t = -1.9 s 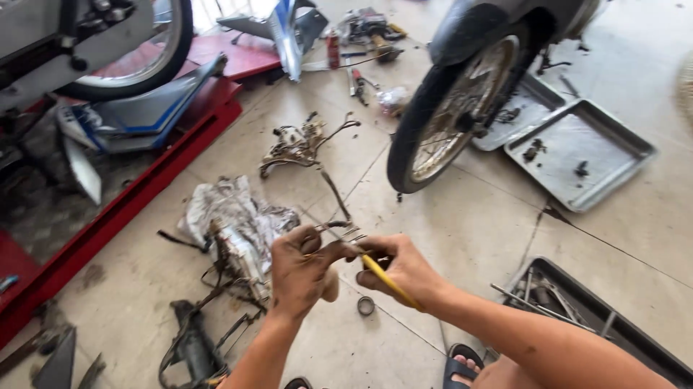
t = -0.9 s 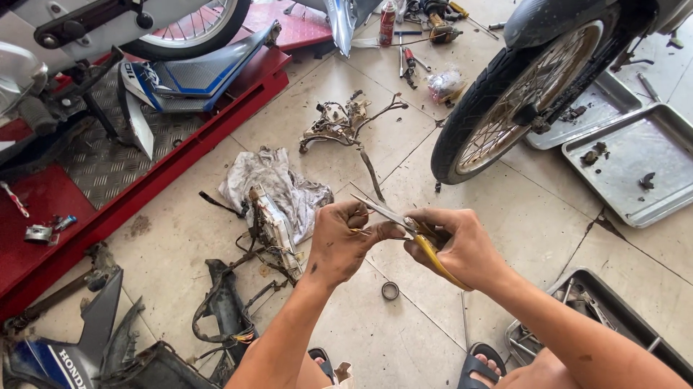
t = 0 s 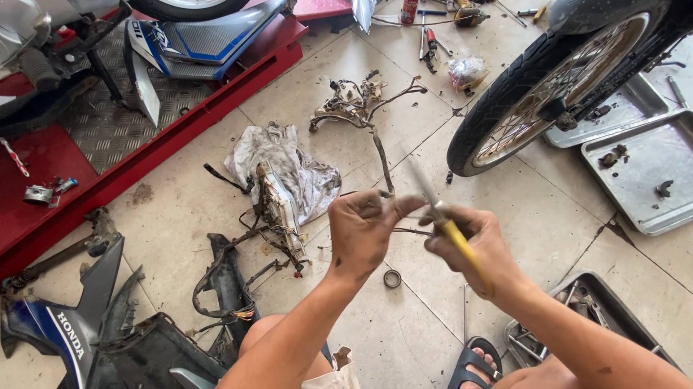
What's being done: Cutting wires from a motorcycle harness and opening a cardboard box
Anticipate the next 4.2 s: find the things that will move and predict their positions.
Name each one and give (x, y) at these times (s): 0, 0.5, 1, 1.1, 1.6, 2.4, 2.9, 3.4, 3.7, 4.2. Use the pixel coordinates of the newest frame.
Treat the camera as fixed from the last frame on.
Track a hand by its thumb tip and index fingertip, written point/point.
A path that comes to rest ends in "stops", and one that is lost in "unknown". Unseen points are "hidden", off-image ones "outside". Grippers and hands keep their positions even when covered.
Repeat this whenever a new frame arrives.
yellow-handled scissors: (446, 221) (441, 224) (440, 226) (440, 224) (449, 209) (317, 275) stops
motorcycle wiring harness: (355, 110) (360, 113) (364, 109) (365, 107) (365, 100) (345, 109) (320, 121) (345, 88) stops
Omega cardboard box: hidden hidden hidden hidden hidden outside outside outside outside (351, 158)
left hand: (435, 207)/(388, 224) (437, 215)/(394, 218) (434, 218)/(390, 219) (433, 215)/(390, 217) (424, 192)/(384, 214) (382, 187)/(361, 198) (372, 249)/(361, 239) (324, 204)/(303, 178) (264, 151)/(292, 157) (207, 185)/(238, 191)
right hand: (420, 244)/(419, 217) (421, 238)/(417, 208) (420, 240)/(414, 211) (420, 241)/(414, 210) (413, 223)/(413, 200) (417, 176)/(423, 169) outside outside outside (515, 215)/(507, 204)

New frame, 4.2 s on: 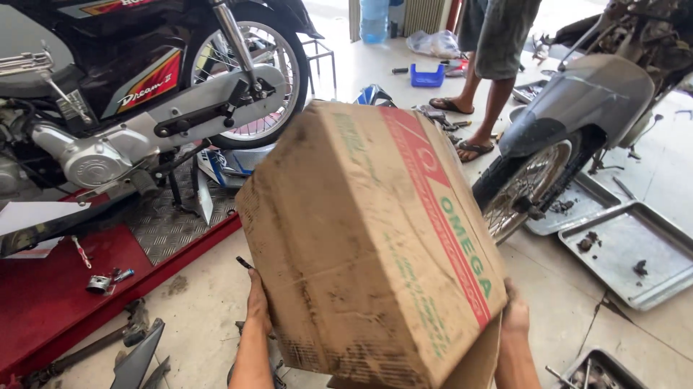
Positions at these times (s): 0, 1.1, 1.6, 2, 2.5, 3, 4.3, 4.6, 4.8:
yellow-handled scissors: (370, 305) (370, 305) (370, 305) (370, 305) (393, 297) (429, 321) outside outside (570, 374)
Omega cardboard box: (368, 243) (362, 237) (330, 225) (434, 251) (439, 246) (449, 242) (459, 264) (462, 266) (464, 266)
small black tape roll: (413, 351) (413, 351) (413, 351) (399, 372) (408, 368) (419, 363) outside stops
left hand: (250, 270)/(270, 277) (270, 237)/(250, 213) (159, 298)/(163, 300) (353, 288)/(341, 256) (379, 284)/(375, 249) (403, 288)/(389, 266) (436, 318)/(439, 316) (434, 317)/(443, 312) (435, 316)/(445, 310)
right hand: (511, 288)/(503, 279) (471, 326)/(458, 320) (441, 248)/(444, 235) (395, 364)/(396, 369) (378, 373)/(374, 361) outside/(417, 378) unknown

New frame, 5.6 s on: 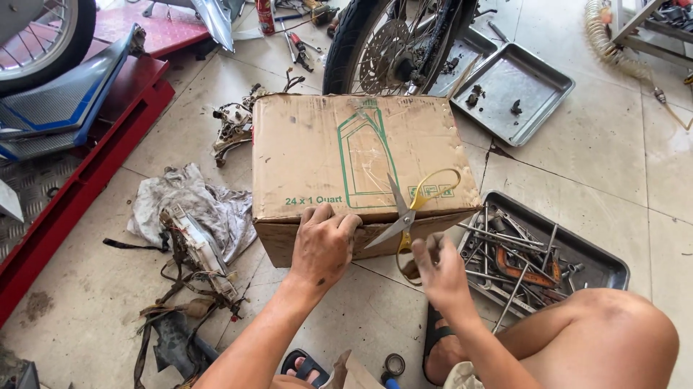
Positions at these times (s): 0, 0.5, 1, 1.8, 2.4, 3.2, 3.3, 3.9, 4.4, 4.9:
yellow-handled scissors: (409, 218) (430, 230) (434, 225) (411, 230) (378, 266) (451, 258) (478, 243) (516, 227) (469, 268) (455, 278)
Omega cardboard box: (363, 173) (366, 169) (356, 166) (356, 153) (357, 154) (305, 155) (296, 159) (355, 179) (371, 163) (368, 166)
left hand: (350, 228)/(355, 224) (355, 222)/(360, 219) (361, 216)/(363, 205) (367, 206)/(363, 205) (369, 207)/(363, 207) (211, 60)/(203, 80) (215, 46)/(210, 60) (198, 153)/(197, 164) (374, 257)/(365, 190) (391, 264)/(384, 197)
right hand: (416, 242)/(420, 248) (410, 240)/(405, 246) (396, 246)/(405, 254) (372, 241)/(383, 245) (359, 279)/(367, 278) (422, 255)/(411, 266) (441, 240)/(425, 250) (444, 248)/(434, 253) (400, 294)/(398, 292) (394, 310)/(398, 318)

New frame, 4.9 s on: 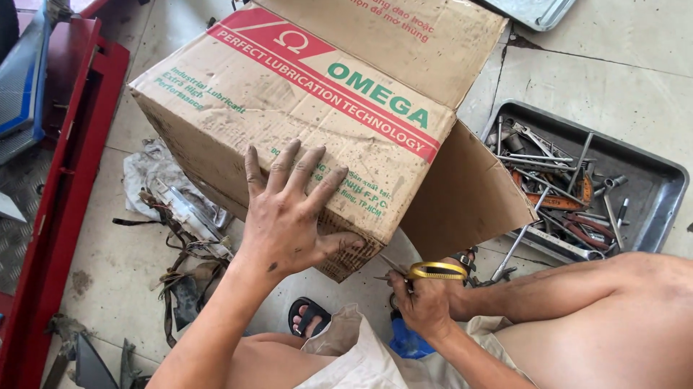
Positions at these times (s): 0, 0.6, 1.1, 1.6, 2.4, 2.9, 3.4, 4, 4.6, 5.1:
yellow-handled scissors: (422, 271) (381, 278) (357, 295) (301, 345) (301, 345) (301, 345) (301, 345) (301, 345) (301, 345) hidden
Omega cardboard box: (314, 135) (317, 139) (318, 137) (335, 147) (325, 179) (300, 172) (287, 202) (296, 217) (438, 169) (463, 192)
left hand: (365, 245)/(343, 168) (397, 254)/(384, 181) (409, 251)/(408, 180) (401, 211)/(375, 162) (217, 225)/(219, 217) (317, 255)/(294, 202) (239, 377)/(265, 362) outside (295, 371)/(303, 352) (463, 216)/(494, 194)
right hand: (394, 278)/(400, 283) (376, 291)/(395, 306) (373, 306)/(379, 295) (385, 281)/(394, 268) (381, 282)/(373, 285) (476, 155)/(469, 162) (341, 208)/(321, 181) (348, 312)/(311, 273) (416, 296)/(404, 283) (404, 277)/(400, 272)

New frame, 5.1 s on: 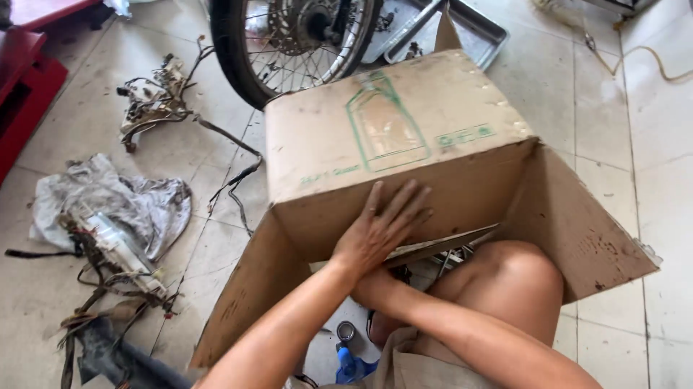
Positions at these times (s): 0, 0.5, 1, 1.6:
Omega cardboard box: (401, 205) (346, 178) (321, 212) (310, 216)
left hand: (401, 226)/(427, 206) (359, 147)/(381, 116) (336, 364)/(320, 318) (317, 290)/(307, 295)
right hand: (346, 287)/(342, 282) (367, 326)/(360, 316) (381, 309)/(373, 304) (392, 314)/(373, 301)

